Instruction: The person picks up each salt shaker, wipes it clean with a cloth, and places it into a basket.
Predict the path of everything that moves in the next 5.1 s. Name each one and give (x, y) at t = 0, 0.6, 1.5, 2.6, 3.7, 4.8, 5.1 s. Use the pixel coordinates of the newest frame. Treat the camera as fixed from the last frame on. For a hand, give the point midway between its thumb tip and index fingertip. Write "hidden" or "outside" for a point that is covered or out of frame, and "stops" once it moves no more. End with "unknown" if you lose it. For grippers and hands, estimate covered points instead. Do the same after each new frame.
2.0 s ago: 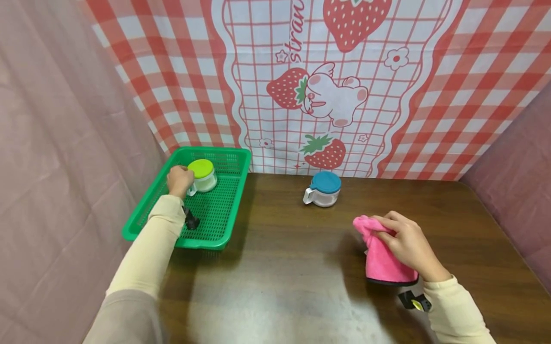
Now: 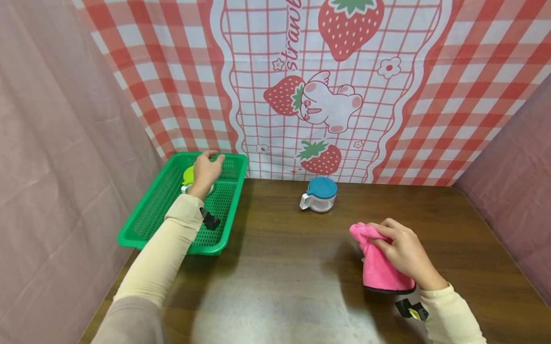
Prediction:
left hand: (226, 153) (240, 154) (257, 161) (279, 172) (300, 184) (311, 196) (312, 196)

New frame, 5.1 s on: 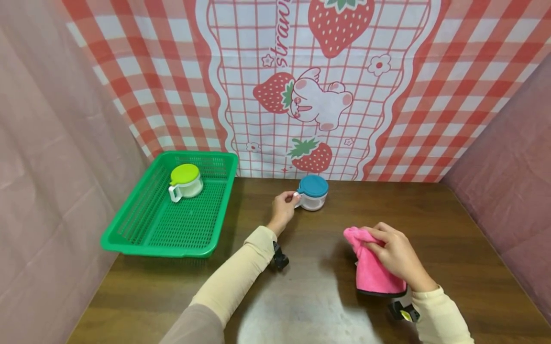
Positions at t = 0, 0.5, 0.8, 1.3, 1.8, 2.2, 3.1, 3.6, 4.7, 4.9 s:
salt shaker with blue lid: (313, 192) (312, 193) (309, 197) (302, 205) (298, 215) (294, 222) stops
pink cloth with black trim: (374, 265) (374, 265) (374, 266) (371, 266) (363, 264) (360, 264) (353, 258) (340, 255) (324, 259) (322, 259)
left hand: (304, 194) (304, 196) (301, 199) (294, 208) (289, 220) (288, 230) stops
right hand: (366, 236) (365, 237) (364, 237) (361, 237) (354, 236) (351, 236) (349, 230) (337, 228) (319, 235) (318, 236)

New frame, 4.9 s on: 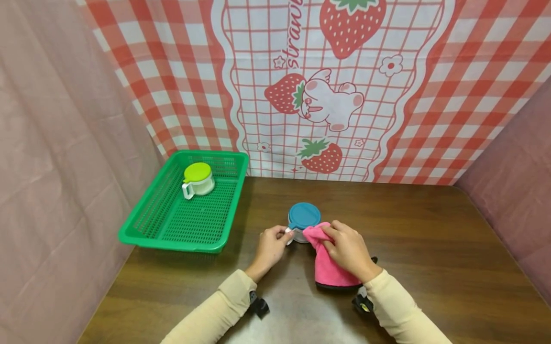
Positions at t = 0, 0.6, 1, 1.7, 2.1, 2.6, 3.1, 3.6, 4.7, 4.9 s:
pink cloth with black trim: (331, 259) (327, 260) (326, 260) (322, 266) (325, 266) (319, 263) (319, 264) (322, 264) (330, 257) (331, 260)
right hand: (327, 236) (321, 235) (320, 237) (319, 246) (321, 242) (319, 240) (319, 244) (321, 244) (323, 235) (324, 237)

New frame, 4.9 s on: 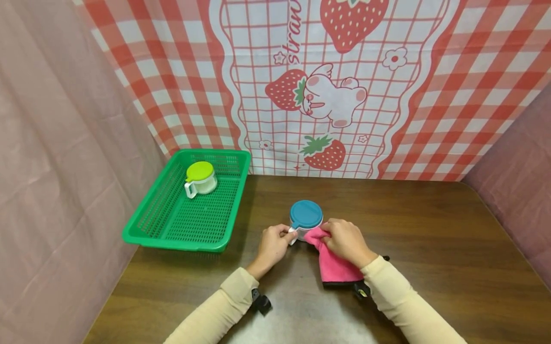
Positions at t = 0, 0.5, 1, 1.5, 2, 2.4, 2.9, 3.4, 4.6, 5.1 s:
pink cloth with black trim: (335, 258) (334, 261) (341, 259) (342, 251) (340, 251) (339, 255) (338, 259) (343, 255) (345, 246) (343, 246)
right hand: (327, 236) (326, 239) (332, 234) (332, 225) (329, 225) (330, 233) (330, 238) (333, 232) (334, 224) (331, 226)

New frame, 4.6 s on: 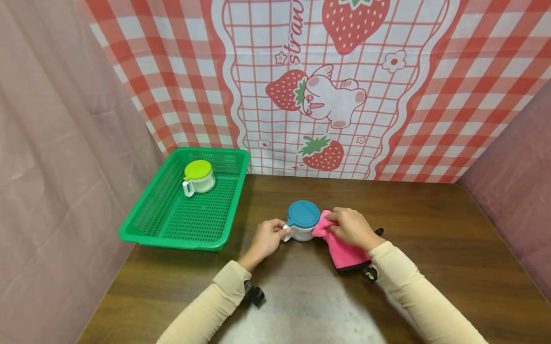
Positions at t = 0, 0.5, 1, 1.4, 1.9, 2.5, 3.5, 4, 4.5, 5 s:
pink cloth with black trim: (343, 246) (341, 246) (340, 252) (338, 254) (341, 253) (344, 244) (341, 249) (342, 252) (341, 248) (323, 260)
right hand: (331, 224) (329, 226) (327, 235) (326, 239) (329, 235) (333, 221) (331, 231) (330, 232) (338, 223) (328, 238)

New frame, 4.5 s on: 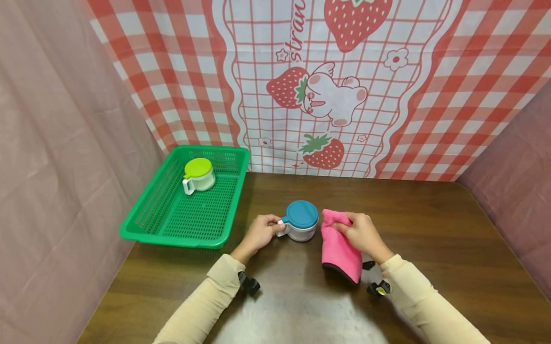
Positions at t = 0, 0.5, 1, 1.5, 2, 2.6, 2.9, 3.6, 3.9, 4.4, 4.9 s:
salt shaker with blue lid: (300, 220) (301, 220) (300, 218) (300, 219) (300, 225) (301, 225) (301, 224) (301, 225) (300, 228) stops
pink cloth with black trim: (341, 247) (323, 258) (311, 257) (312, 256) (324, 255) (328, 255) (327, 254) (327, 253) (330, 254) stops
right hand: (338, 222) (328, 236) (322, 235) (322, 233) (329, 230) stops

